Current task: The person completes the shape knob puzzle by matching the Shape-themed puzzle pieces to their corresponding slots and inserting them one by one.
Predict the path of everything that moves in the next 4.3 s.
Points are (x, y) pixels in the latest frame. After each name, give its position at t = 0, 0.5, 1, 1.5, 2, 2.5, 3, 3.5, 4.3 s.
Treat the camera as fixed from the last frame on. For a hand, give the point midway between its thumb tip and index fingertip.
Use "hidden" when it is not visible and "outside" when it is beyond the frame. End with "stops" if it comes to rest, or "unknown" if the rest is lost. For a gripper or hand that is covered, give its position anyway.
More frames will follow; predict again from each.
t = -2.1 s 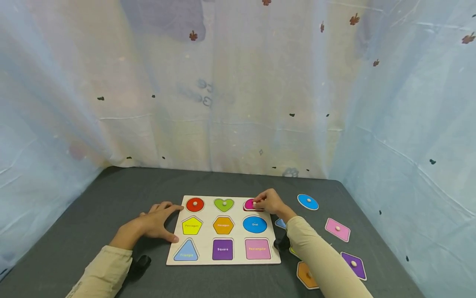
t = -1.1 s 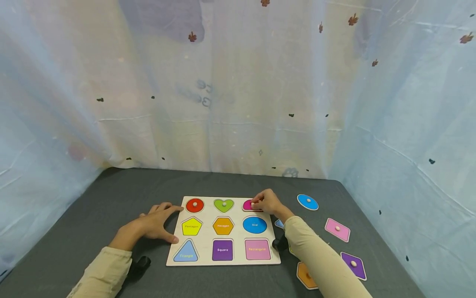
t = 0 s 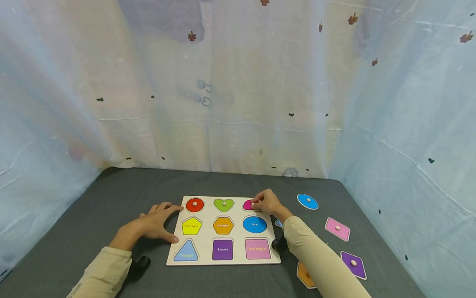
right hand: (249, 206) (248, 206) (249, 207) (249, 206) (249, 205) (251, 202) (250, 207) (255, 200) (275, 198)

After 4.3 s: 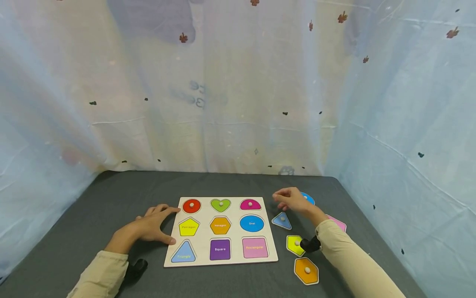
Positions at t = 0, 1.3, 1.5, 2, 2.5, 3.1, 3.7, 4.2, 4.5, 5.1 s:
yellow pentagon puzzle piece: (296, 245) (296, 245) (296, 245) (297, 245) (296, 242) (276, 233) (255, 227) (242, 223) (236, 222) (222, 220)
right hand: (271, 197) (294, 235) (295, 240) (295, 245) (293, 242) (273, 233) (251, 229) (237, 224) (231, 222) (217, 221)

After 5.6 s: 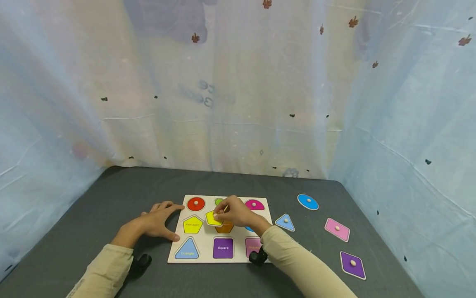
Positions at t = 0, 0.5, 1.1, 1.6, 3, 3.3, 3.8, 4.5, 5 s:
yellow pentagon puzzle piece: (215, 219) (203, 222) (193, 224) stops
right hand: (210, 217) (199, 222) (189, 224) (188, 224) (187, 220) (194, 216) (215, 214) (249, 218) (273, 229)

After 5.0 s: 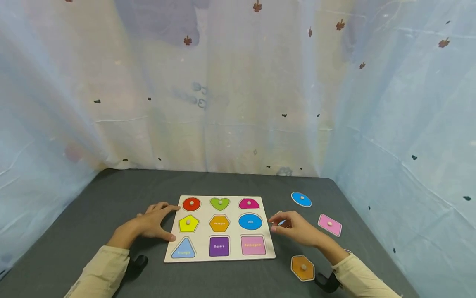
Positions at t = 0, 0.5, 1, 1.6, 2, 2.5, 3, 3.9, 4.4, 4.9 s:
orange hexagon puzzle piece: (303, 268) (303, 268) (302, 268) (302, 268) (295, 261) (283, 249) (275, 241) (257, 226) (249, 222) (242, 220)
right hand: (267, 226) (289, 256) (298, 270) (300, 271) (294, 264) (281, 252) (272, 244) (255, 229) (247, 225) (238, 222)

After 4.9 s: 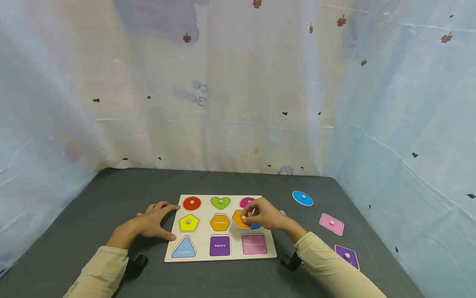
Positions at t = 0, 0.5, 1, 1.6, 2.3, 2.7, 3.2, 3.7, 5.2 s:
orange hexagon puzzle piece: (242, 219) (237, 218) (230, 218) (224, 219) (222, 219) stops
right hand: (239, 221) (233, 221) (226, 220) (221, 221) (219, 220) (217, 221) (217, 224) (217, 223) (226, 211)

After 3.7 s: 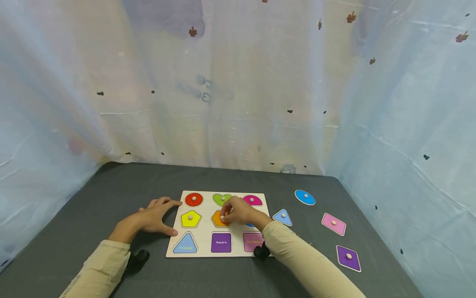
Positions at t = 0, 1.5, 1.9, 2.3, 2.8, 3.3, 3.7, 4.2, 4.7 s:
right hand: (218, 220) (228, 208) (239, 202) (249, 200) (262, 198) (273, 196) (282, 192) (295, 191) (301, 196)

